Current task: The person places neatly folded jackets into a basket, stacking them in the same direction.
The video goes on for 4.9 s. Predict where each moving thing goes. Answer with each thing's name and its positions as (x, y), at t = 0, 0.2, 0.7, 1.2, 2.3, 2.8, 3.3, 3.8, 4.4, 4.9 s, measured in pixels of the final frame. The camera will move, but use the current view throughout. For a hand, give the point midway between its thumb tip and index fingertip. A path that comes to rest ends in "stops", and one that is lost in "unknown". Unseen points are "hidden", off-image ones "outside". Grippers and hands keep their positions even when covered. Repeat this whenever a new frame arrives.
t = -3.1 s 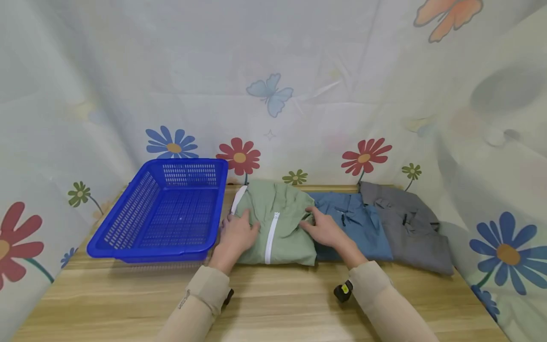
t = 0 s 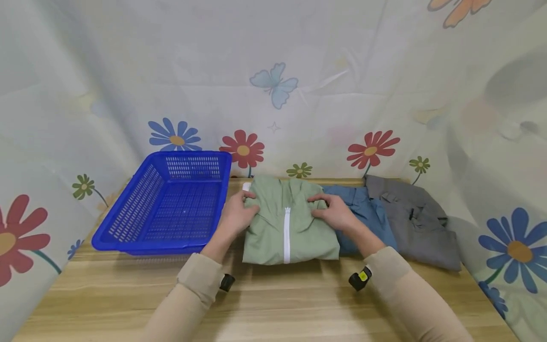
light green folded jacket with white zipper: (288, 219) (288, 216) (281, 208) (261, 199) (209, 186) (177, 192) (170, 197) (174, 200) (186, 197) (188, 205)
left hand: (252, 200) (251, 196) (244, 188) (223, 182) (172, 171) (145, 176) (138, 182) (146, 183) (153, 178) (168, 177)
right hand: (304, 205) (303, 201) (300, 194) (283, 186) (237, 173) (211, 178) (202, 186) (207, 188) (216, 182) (244, 182)

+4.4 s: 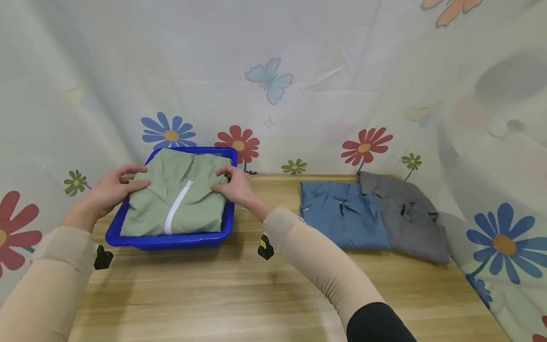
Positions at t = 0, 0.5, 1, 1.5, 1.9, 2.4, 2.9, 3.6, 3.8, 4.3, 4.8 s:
blue folded jacket: (344, 215) (344, 215) (344, 215) (344, 215) (344, 215) (340, 214) (323, 214) (302, 216) stops
left hand: (147, 174) (163, 173) (204, 193) (231, 207) (246, 209) (272, 227) (277, 229) (270, 220) (269, 218) (267, 212) (265, 207)
right hand: (212, 178) (240, 178) (263, 204) (285, 214) (311, 205) (319, 209) (305, 211) (289, 214) (290, 211) (316, 202) (318, 208)

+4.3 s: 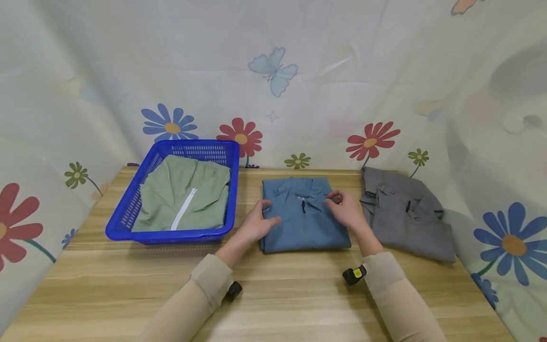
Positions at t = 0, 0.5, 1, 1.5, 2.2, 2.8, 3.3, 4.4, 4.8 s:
blue folded jacket: (303, 214) (304, 215) (304, 217) (306, 221) (307, 223) (302, 214) (287, 201) (243, 184) (226, 184)
left hand: (270, 207) (267, 203) (267, 201) (271, 208) (271, 210) (266, 200) (250, 188) (205, 173) (191, 173)
right hand: (319, 198) (321, 204) (321, 208) (324, 211) (324, 208) (319, 200) (308, 187) (271, 169) (256, 169)

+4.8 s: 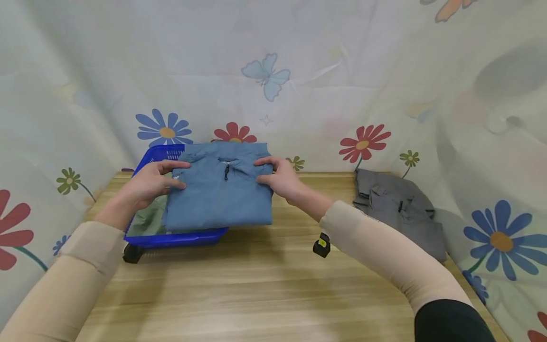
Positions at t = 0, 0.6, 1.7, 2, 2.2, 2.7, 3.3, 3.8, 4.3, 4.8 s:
blue folded jacket: (221, 186) (197, 186) (178, 191) (182, 199) stops
left hand: (186, 176) (164, 176) (145, 181) (135, 169) (134, 168) (155, 173) (192, 186) (217, 195) (236, 206) (253, 226)
right hand: (251, 171) (229, 170) (211, 177) (227, 169) (238, 170) (254, 180) (269, 194) (287, 196) (322, 197) (360, 193)

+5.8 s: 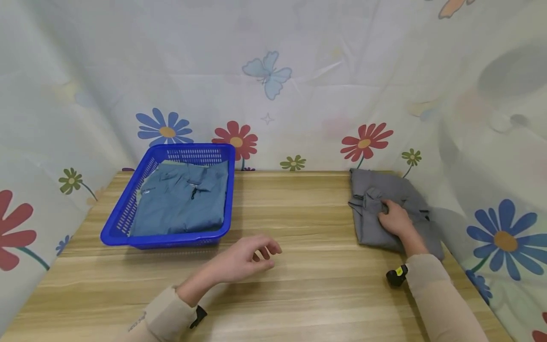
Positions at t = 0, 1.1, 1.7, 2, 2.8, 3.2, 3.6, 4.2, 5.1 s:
gray folded jacket: (393, 213) (348, 214) (327, 217) (319, 218) (297, 222) stops
left hand: (273, 256) (273, 246) (275, 235) (272, 227) (264, 211) (263, 208) (261, 204) (261, 203) (265, 205)
right hand: (374, 204) (334, 206) (314, 208) (306, 209) (291, 212) (320, 207) (317, 214) stops

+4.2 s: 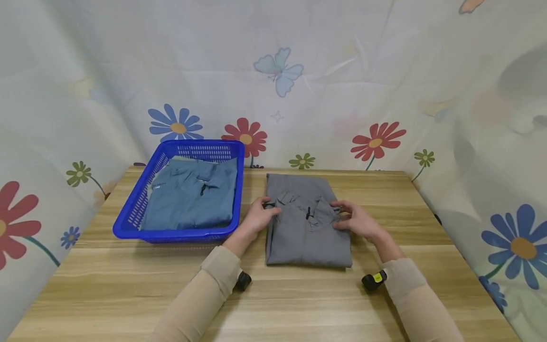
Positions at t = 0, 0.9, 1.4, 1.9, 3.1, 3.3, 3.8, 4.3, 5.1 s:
gray folded jacket: (306, 219) (308, 221) (308, 220) (308, 222) (312, 218) (310, 215) (300, 204) (286, 193) (257, 183)
left hand: (270, 201) (274, 203) (279, 203) (279, 209) (280, 198) (277, 194) (266, 183) (251, 173) (222, 161)
right hand: (324, 213) (324, 212) (323, 211) (327, 215) (330, 205) (329, 201) (320, 188) (308, 176) (282, 164)

